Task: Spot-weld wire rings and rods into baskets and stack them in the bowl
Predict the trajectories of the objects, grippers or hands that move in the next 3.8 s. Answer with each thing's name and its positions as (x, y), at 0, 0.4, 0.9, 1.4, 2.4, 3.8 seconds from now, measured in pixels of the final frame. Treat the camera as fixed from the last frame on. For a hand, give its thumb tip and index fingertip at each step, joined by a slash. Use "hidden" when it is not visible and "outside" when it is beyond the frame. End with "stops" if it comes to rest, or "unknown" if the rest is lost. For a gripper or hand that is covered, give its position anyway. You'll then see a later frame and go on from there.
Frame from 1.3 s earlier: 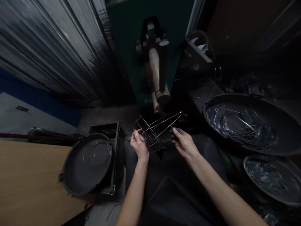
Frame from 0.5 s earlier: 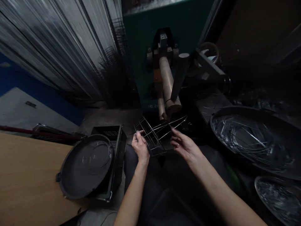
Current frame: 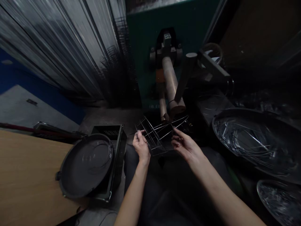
round wire basket with arched handle: (159, 133) (158, 132) (160, 133) (158, 132) (162, 152) (155, 137)
left hand: (138, 131)/(144, 132) (139, 129)/(144, 131) (140, 128)/(144, 130) (138, 125)/(143, 127) (135, 149)/(144, 150) (136, 139)/(141, 140)
right hand: (172, 128)/(178, 131) (172, 126)/(178, 130) (184, 140)/(186, 140) (186, 152)/(186, 151) (171, 171)/(168, 171) (229, 174)/(223, 168)

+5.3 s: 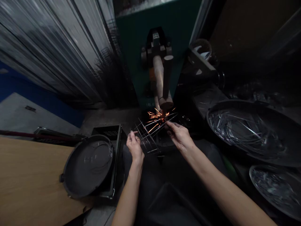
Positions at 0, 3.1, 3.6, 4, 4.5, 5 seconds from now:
round wire basket with arched handle: (151, 132) hidden outside stops
round wire ring basket: (96, 156) (120, 144) (183, 163) (179, 161) stops
curved wire handle rod: hidden hidden hidden hidden (282, 99) (201, 116)
left hand: (131, 130)/(136, 132) (98, 147)/(104, 144) (180, 150)/(180, 147) (155, 147)/(154, 143) (164, 143)/(164, 140) (198, 146)/(199, 148)

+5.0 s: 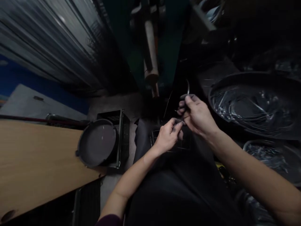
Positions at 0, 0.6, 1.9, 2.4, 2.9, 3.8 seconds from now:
round wire ring basket: (170, 138) (170, 134) (158, 107) stops
curved wire handle rod: (188, 91) (168, 108) (161, 93) (161, 95) hidden hidden
left hand: (183, 121)/(186, 124) (162, 134)/(154, 120) (152, 107)/(139, 91) (151, 106)/(139, 90) (136, 120)/(122, 110) (200, 139)/(213, 136)
right hand: (184, 96)/(184, 103) (165, 109)/(166, 111) (151, 86)/(157, 85) (151, 84)/(155, 85) (232, 106)/(234, 103) (288, 68)/(274, 68)

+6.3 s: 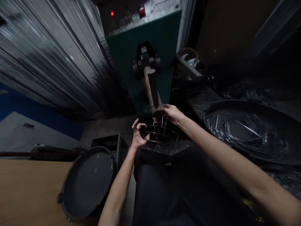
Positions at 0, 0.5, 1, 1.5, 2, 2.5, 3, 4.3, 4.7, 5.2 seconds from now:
round wire ring basket: (160, 133) (198, 184) (176, 173) (181, 172) (176, 173) (174, 174) (176, 174) (164, 141) (163, 135) (163, 135)
curved wire handle rod: (162, 118) (182, 126) (178, 143) (176, 142) (178, 146) (181, 148) (178, 141) (164, 123) hidden hidden
right hand: (159, 109)/(160, 108) (206, 149)/(200, 145) (173, 132)/(167, 127) (178, 131)/(165, 128) (181, 175)/(173, 165) (173, 188)/(168, 184) (173, 169)/(172, 165) (159, 125)/(165, 124) (157, 118)/(164, 117) (155, 116)/(162, 115)

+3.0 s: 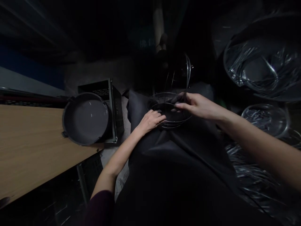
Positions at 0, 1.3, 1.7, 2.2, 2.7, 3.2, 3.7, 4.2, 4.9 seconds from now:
round wire ring basket: (170, 112) (167, 69) (167, 58) (166, 61) (161, 62) (159, 63) (159, 65) (164, 62) (183, 68)
curved wire handle rod: (188, 68) (177, 29) hidden hidden hidden hidden hidden hidden (194, 30)
left hand: (165, 121)/(164, 120) (160, 78)/(150, 58) (160, 66)/(147, 37) (158, 64)/(145, 35) (152, 68)/(144, 50) (148, 66)/(140, 50) (147, 63)/(137, 47) (150, 66)/(138, 41) (180, 66)/(181, 80)
right hand: (173, 103)/(171, 101) (168, 28)/(176, 36) (165, 13)/(177, 20) (161, 17)/(172, 18) (162, 10)/(176, 12) (158, 10)/(171, 10) outside/(170, 8) outside (192, 86)/(184, 88)

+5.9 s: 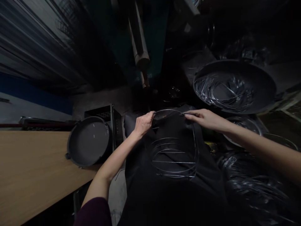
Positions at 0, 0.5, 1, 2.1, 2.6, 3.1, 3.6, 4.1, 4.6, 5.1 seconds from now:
round wire ring basket: (174, 156) (175, 157) (175, 153) (166, 139) (165, 139) (165, 139) (164, 139) (162, 138) (164, 127) (154, 114)
curved wire handle rod: (168, 110) (164, 107) (156, 98) (145, 87) (146, 86) (145, 87) (147, 86) (151, 86) (170, 71) (175, 85)
left hand: (154, 116)/(155, 113) (155, 112)/(157, 107) (146, 103)/(150, 97) (139, 92)/(141, 89) (138, 92)/(140, 89) (138, 91)/(139, 93) (137, 91)/(139, 93) (137, 92)/(139, 93) (135, 129)/(143, 133) (133, 110)/(137, 113)
right hand: (184, 117)/(180, 117) (175, 109)/(171, 107) (169, 101)/(161, 95) (159, 88)/(153, 86) (159, 88)/(153, 86) (157, 87)/(155, 87) (155, 86)/(157, 88) (164, 90)/(166, 97) (191, 86)/(187, 93) (233, 128)/(235, 129)

